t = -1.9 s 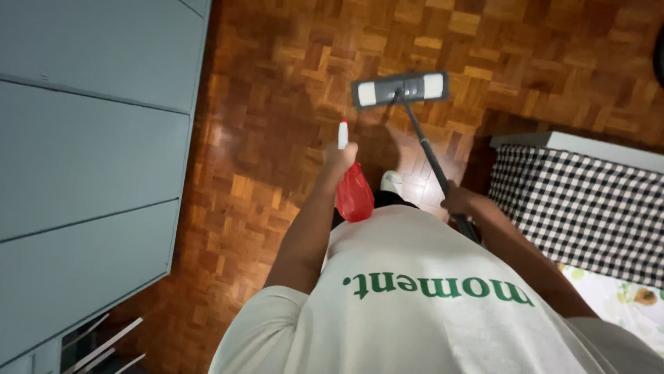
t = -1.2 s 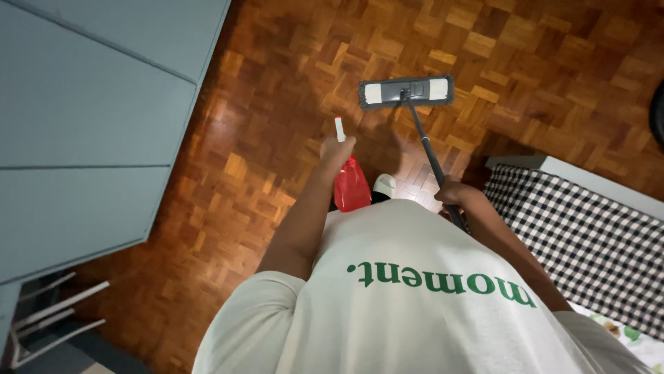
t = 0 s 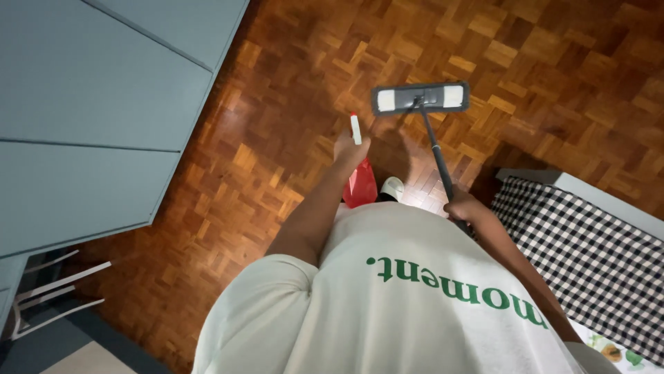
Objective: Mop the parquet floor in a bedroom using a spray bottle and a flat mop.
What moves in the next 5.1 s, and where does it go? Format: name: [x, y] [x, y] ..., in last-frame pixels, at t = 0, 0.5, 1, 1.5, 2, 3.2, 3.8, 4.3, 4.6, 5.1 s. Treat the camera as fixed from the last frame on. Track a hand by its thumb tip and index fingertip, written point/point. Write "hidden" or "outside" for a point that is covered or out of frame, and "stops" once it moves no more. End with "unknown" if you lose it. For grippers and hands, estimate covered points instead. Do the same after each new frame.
red spray bottle with white nozzle: [360, 177] [354, 171] [325, 129] [293, 103] [301, 67] [297, 90] [289, 93] [296, 62] [303, 34] [306, 34]
gray flat mop: [435, 146] [407, 122] [382, 56] [375, 12] outside [341, 13] [327, 16] outside outside outside
left hand: [367, 139]/[357, 135] [361, 136]/[353, 133] [336, 93]/[329, 93] [300, 65]/[296, 67] [298, 35]/[293, 37] [298, 56]/[295, 57] [284, 57]/[283, 58] [288, 30]/[285, 36] [293, 3]/[288, 9] [295, 3]/[289, 8]
right hand: [442, 208]/[449, 189] [423, 178]/[423, 163] [394, 107]/[400, 95] [384, 60]/[391, 48] outside [366, 62]/[370, 44] [346, 43]/[355, 30] outside outside outside

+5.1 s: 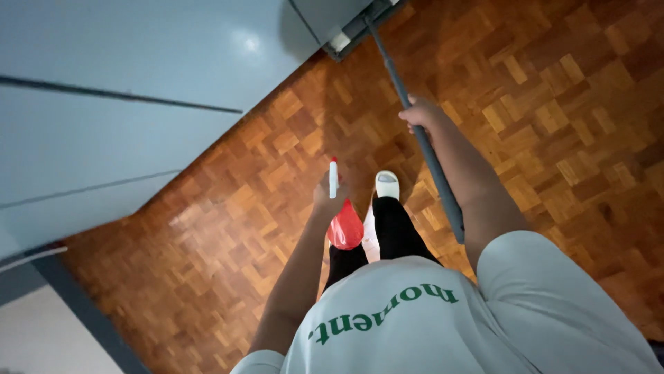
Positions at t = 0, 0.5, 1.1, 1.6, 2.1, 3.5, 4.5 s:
red spray bottle with white nozzle: [344, 219] [334, 240] [312, 255] [287, 278] [299, 307] outside outside
gray flat mop: [389, 63] [410, 52] [335, 134] [344, 181] [367, 218] [385, 331] [363, 322]
left hand: [348, 183]/[341, 176] [332, 207]/[328, 199] [318, 222]/[314, 214] [297, 249]/[293, 238] [312, 283]/[309, 271] outside outside
right hand: [402, 116]/[414, 99] [415, 106]/[427, 87] [355, 184]/[360, 163] [349, 225]/[367, 211] [367, 261]/[381, 251] [372, 366]/[379, 362] [348, 356]/[360, 345]

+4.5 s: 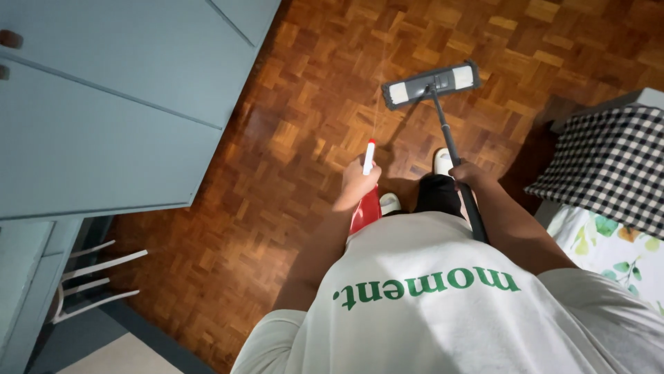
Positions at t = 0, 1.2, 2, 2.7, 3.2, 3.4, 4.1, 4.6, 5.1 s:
red spray bottle with white nozzle: [367, 204] [409, 145] [375, 66] [345, 42] outside outside [335, 70] [332, 90] [331, 72]
gray flat mop: [445, 127] [459, 79] [430, 7] outside outside outside outside [338, 18] [326, 2]
left hand: [379, 170]/[378, 170] [419, 106]/[405, 104] [383, 28]/[375, 32] [352, 8]/[346, 19] outside outside [329, 38]/[324, 44] [318, 57]/[318, 68] [310, 45]/[312, 64]
right hand: [451, 173]/[458, 166] [479, 124]/[480, 116] [445, 48]/[451, 42] outside outside outside [394, 25]/[393, 15] [394, 34]/[386, 30] [381, 11]/[370, 8]

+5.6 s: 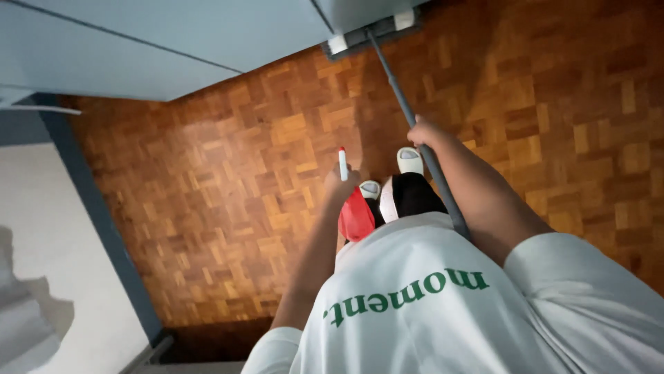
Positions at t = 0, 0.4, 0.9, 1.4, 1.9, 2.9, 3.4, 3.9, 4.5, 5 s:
red spray bottle with white nozzle: [355, 209] [357, 217] [331, 227] [320, 234] [316, 229] [315, 232] [321, 268] [312, 288] [270, 288] [240, 278]
gray flat mop: [392, 81] [397, 92] [425, 115] [418, 87] [351, 91] [362, 150] [375, 226] [373, 264] [344, 273] [321, 271]
left hand: [356, 173]/[350, 171] [361, 181]/[353, 177] [336, 193]/[334, 185] [323, 201]/[320, 196] [319, 195]/[317, 191] [330, 205]/[328, 193] [338, 256]/[336, 238] [332, 283]/[335, 260] [290, 290]/[296, 267] [262, 281]/[274, 255]
right hand: [410, 139]/[417, 120] [413, 137]/[421, 129] [423, 164]/[430, 158] [413, 140]/[427, 120] [362, 147]/[372, 125] [366, 216]/[371, 196] [361, 274]/[374, 261] [357, 312]/[369, 298] [324, 327]/[341, 307] [291, 317]/[312, 301]

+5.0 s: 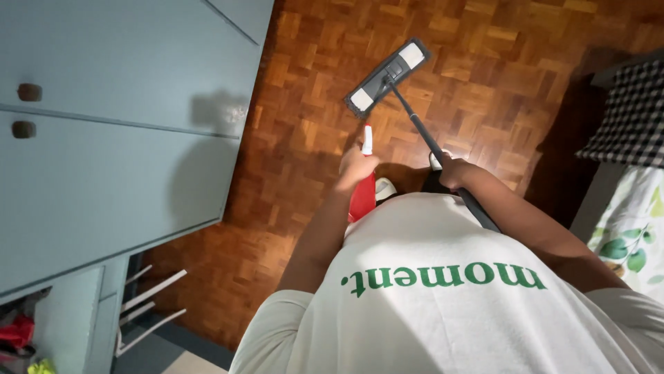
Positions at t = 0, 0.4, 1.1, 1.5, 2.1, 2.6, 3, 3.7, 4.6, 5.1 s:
red spray bottle with white nozzle: [363, 191] [357, 195] [354, 150] [358, 98] [349, 111] [341, 143] [333, 166] [320, 123] [317, 98] [328, 149]
gray flat mop: [414, 117] [409, 121] [388, 52] outside outside [380, 57] [377, 86] [350, 1] outside [403, 82]
left hand: [376, 160]/[364, 144] [368, 170]/[362, 155] [365, 126]/[355, 105] [365, 98]/[355, 73] [355, 96]/[341, 81] [351, 133]/[337, 108] [344, 154]/[329, 129] [325, 112]/[314, 88] [324, 86]/[317, 61] [339, 141]/[340, 113]
right hand: [447, 180]/[446, 158] [437, 177]/[437, 158] [415, 108]/[415, 92] [385, 48]/[387, 29] [383, 53]/[389, 27] [395, 117]/[405, 101] [401, 144]/[409, 131] [360, 57]/[363, 46] [378, 48]/[382, 39] [395, 159]/[394, 149]

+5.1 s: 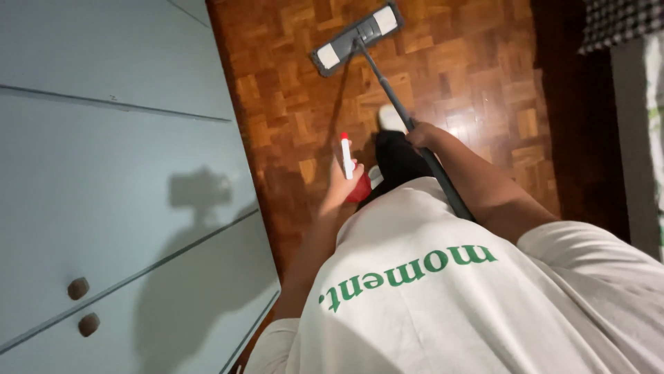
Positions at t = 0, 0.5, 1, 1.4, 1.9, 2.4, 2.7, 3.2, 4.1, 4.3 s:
red spray bottle with white nozzle: [355, 180] [391, 200] [454, 230] [463, 246] [462, 236] [456, 211] [441, 197] [408, 171] [428, 98] [430, 95]
gray flat mop: [383, 81] [427, 122] [489, 176] [495, 183] [486, 166] [473, 143] [468, 139] [461, 101] outside outside
left hand: [360, 167]/[347, 143] [404, 189]/[381, 163] [471, 216]/[447, 186] [475, 223]/[462, 207] [482, 219]/[470, 198] [481, 193]/[477, 176] [470, 184]/[473, 167] [421, 159]/[417, 130] [437, 85]/[421, 62] [438, 83]/[423, 58]
right hand: [415, 152]/[408, 143] [449, 180]/[454, 162] [515, 243]/[518, 224] [518, 250]/[521, 229] [509, 233]/[512, 217] [491, 229]/[500, 212] [476, 211]/[485, 194] [467, 166]/[473, 155] [470, 14]/[466, 8] [474, 20]/[475, 24]

